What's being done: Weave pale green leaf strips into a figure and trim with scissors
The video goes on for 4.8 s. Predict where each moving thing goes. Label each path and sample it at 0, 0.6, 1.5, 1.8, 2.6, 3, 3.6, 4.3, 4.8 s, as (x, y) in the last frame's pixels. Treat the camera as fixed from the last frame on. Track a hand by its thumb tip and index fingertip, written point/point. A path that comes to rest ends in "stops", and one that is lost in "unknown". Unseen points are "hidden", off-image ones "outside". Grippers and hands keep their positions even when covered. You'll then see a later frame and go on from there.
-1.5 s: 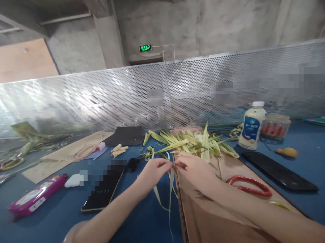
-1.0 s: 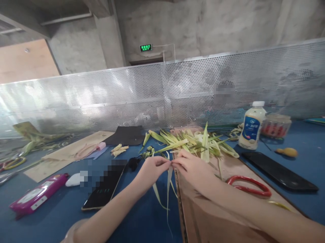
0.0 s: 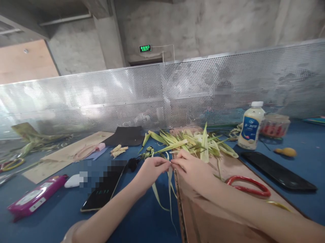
left hand: (170, 164)/(172, 170) (171, 162)/(173, 172) (172, 162)/(174, 170) (170, 159)/(175, 165) (170, 160)/(176, 165) (171, 162)/(175, 169) (171, 163)/(175, 170) (176, 173)/(177, 169) (177, 176)/(177, 168)

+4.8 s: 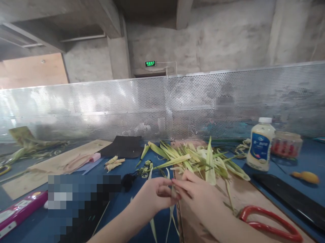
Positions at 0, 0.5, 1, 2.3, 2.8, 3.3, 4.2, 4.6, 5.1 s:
left hand: (180, 203)/(180, 191) (180, 202)/(183, 188) (179, 198)/(182, 185) (176, 201)/(179, 195) (177, 205)/(183, 196) (179, 204)/(182, 196) (175, 180)/(178, 195) (172, 181)/(174, 197) (172, 183)/(174, 198)
right hand: (178, 185)/(173, 187) (179, 184)/(175, 183) (181, 183)/(178, 184) (179, 184)/(178, 190) (180, 183)/(179, 188) (177, 185)/(178, 191) (179, 184)/(172, 186) (180, 188)/(174, 187) (177, 185)/(173, 189)

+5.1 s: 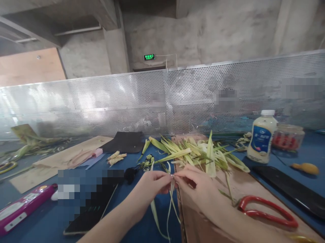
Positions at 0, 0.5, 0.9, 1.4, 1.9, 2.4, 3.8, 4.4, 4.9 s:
left hand: (173, 176)/(175, 190) (173, 177)/(175, 190) (173, 179)/(175, 189) (173, 177)/(174, 190) (173, 179)/(176, 186) (173, 178)/(176, 187) (179, 186)/(180, 183) (174, 180)/(176, 178) (175, 178)/(177, 180)

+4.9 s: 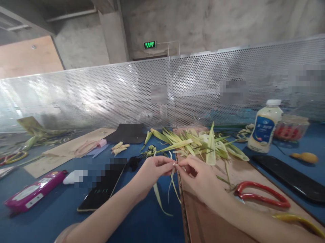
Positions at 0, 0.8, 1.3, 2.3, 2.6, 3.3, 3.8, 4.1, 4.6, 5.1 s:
left hand: (176, 164)/(178, 166) (175, 164)/(176, 161) (175, 164)/(173, 158) (174, 165)/(168, 154) (176, 163)/(170, 154) (176, 165)/(169, 154) (175, 165)/(170, 153) (175, 165)/(171, 154) stops
right hand: (179, 166)/(179, 171) (180, 167)/(177, 168) (180, 167)/(175, 165) (179, 167)/(176, 169) stops

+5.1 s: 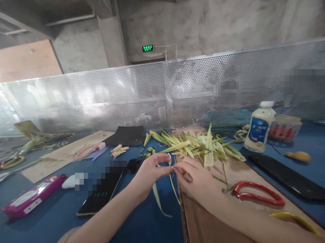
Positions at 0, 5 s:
small woven pale green leaf figure: (173, 168) (166, 193)
red-handled scissors: (250, 192) (230, 183)
left hand: (174, 167)/(170, 157) (166, 193)/(164, 181)
right hand: (179, 170)/(175, 170) (224, 181)/(224, 181)

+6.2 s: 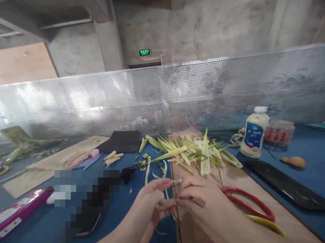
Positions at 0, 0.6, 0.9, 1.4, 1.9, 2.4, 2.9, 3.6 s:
small woven pale green leaf figure: (177, 183) (180, 182) (186, 182) (189, 168) (186, 179) stops
long narrow pale green leaf strip: (166, 190) (166, 190) (165, 188) (178, 181) (185, 190) (191, 192) (197, 191) (199, 191)
left hand: (165, 206)/(169, 183) (165, 173)/(168, 175) (165, 176)/(166, 185) (183, 175)/(180, 172) (188, 188)/(186, 185) (190, 186)/(187, 187) (186, 183)/(187, 183) (185, 184)/(186, 181)
right hand: (181, 200)/(179, 205) (191, 178)/(188, 183) (190, 183)/(187, 186) (192, 168)/(189, 170) (191, 179)/(190, 183) (189, 180)/(187, 183) (188, 180)/(183, 182) (191, 180)/(185, 183)

